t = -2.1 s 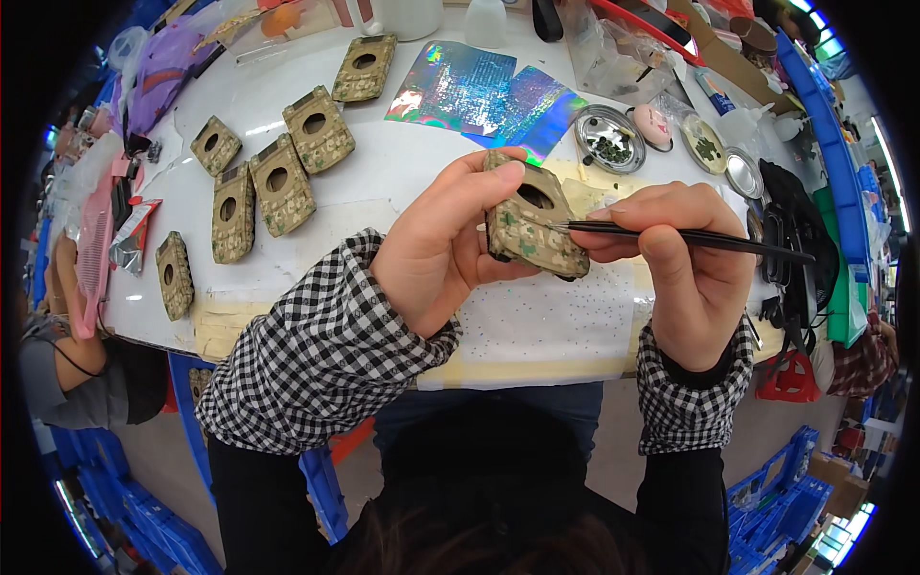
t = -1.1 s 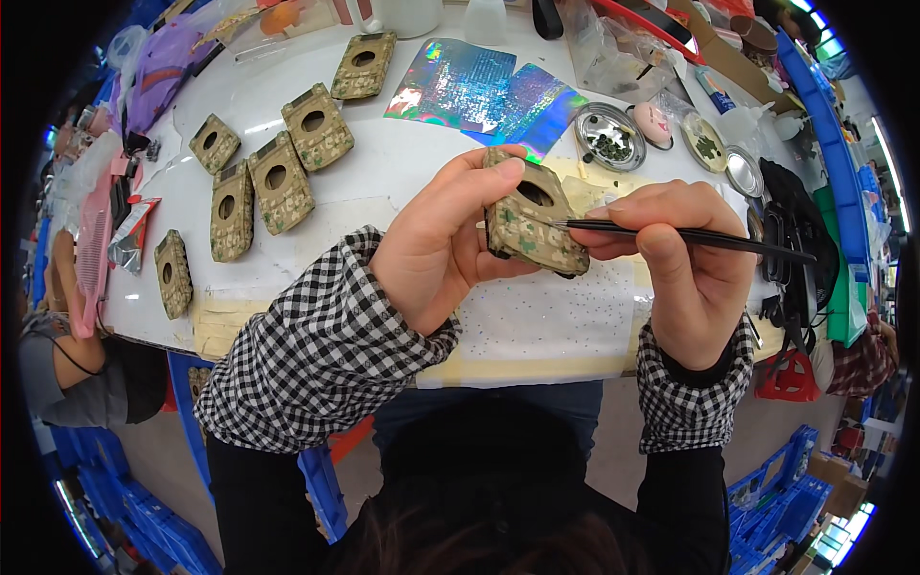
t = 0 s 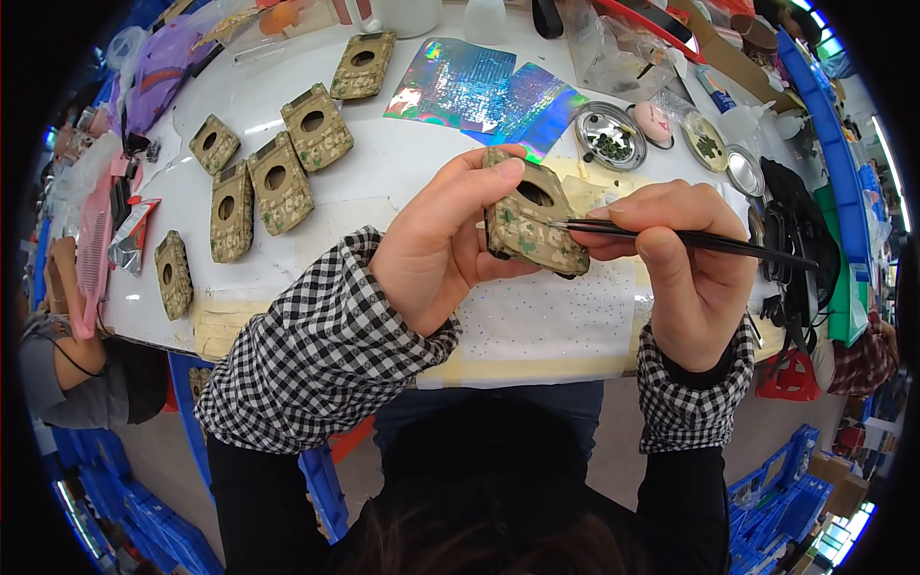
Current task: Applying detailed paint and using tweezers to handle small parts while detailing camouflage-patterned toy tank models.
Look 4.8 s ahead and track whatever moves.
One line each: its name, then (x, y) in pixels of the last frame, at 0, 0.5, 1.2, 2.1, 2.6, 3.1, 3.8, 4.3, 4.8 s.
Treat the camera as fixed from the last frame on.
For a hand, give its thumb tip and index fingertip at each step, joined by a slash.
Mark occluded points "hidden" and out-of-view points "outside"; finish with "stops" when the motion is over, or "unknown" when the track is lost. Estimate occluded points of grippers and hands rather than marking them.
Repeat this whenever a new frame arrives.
black tweezers: (687, 239) (686, 239) (685, 240) (703, 239) (714, 251) (688, 235) (719, 241) (667, 233) (707, 290)
small applicator stick: hidden hidden hidden (632, 199) (632, 199) (618, 210) (657, 195) (631, 201) (609, 207)

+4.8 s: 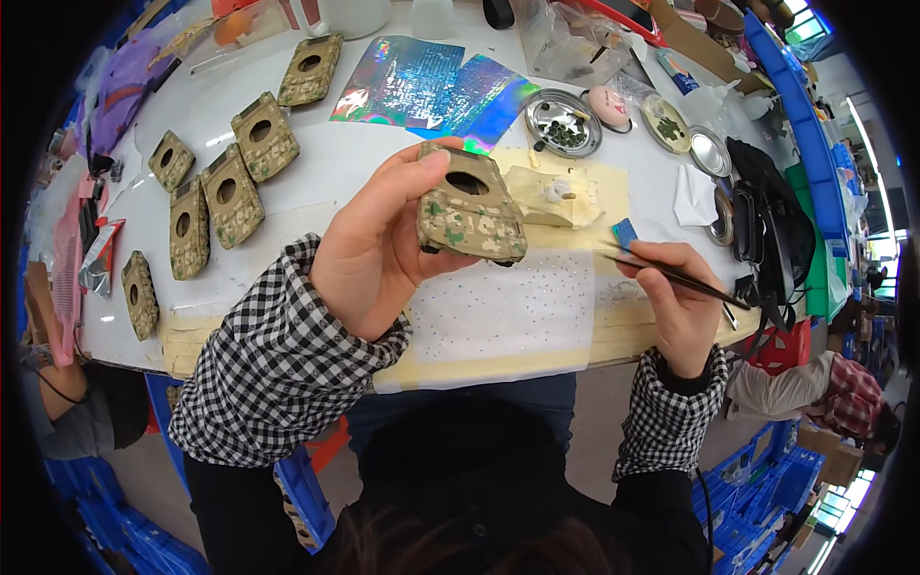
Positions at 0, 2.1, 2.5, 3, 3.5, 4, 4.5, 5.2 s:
black tweezers: (673, 275) (651, 265) (651, 265) (672, 258) (656, 204) (650, 206) stops
right hand: (638, 267)/(637, 243) (616, 268)/(615, 266) (615, 269)/(615, 267) (641, 253)/(640, 254) (609, 193)/(604, 191) (601, 196)/(596, 193) stops

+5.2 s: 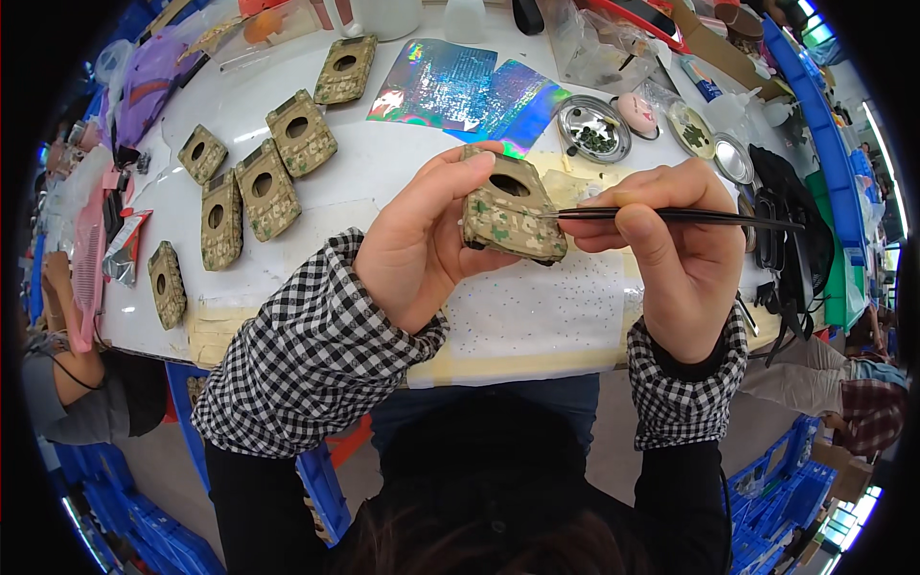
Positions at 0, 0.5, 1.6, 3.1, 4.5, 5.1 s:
black tweezers: (676, 216) hidden (675, 233) (663, 221) (605, 343) (596, 322)

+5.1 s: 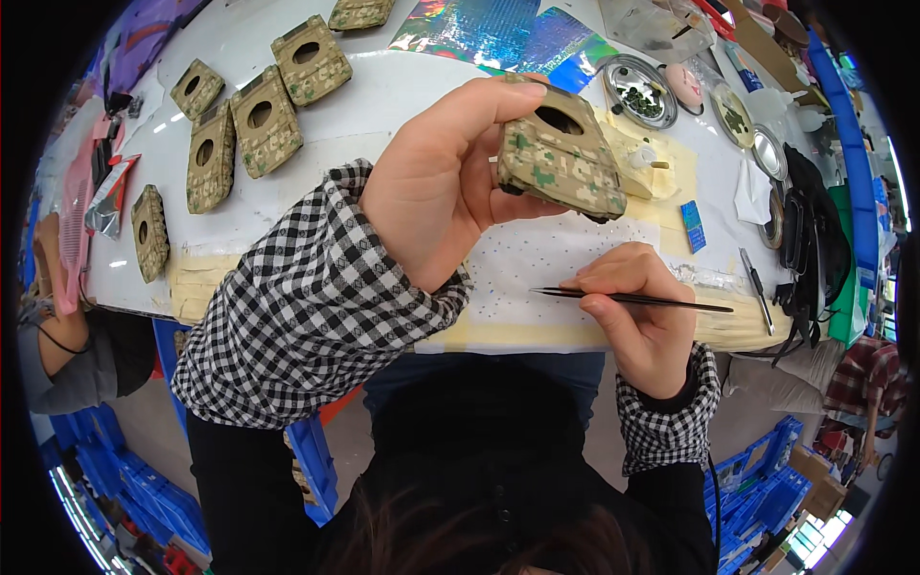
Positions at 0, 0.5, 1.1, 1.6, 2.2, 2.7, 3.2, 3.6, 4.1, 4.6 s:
camouflage toy tank hull: (559, 151) (560, 150) (559, 150) (558, 150) (558, 150) (557, 149) (539, 151) (529, 159) stops
black tweezers: (632, 298) (632, 298) (633, 298) (638, 296) (632, 294) (648, 289) (778, 224) (752, 201) (748, 202) (744, 206)
right hand: (579, 301)/(589, 292) (578, 301)/(590, 292) (580, 302)/(590, 293) (586, 300)/(594, 290) (578, 300)/(588, 290) (603, 288)/(609, 285) (756, 217)/(738, 197) (693, 195)/(687, 175) (681, 193)/(676, 179) (666, 196)/(673, 183)

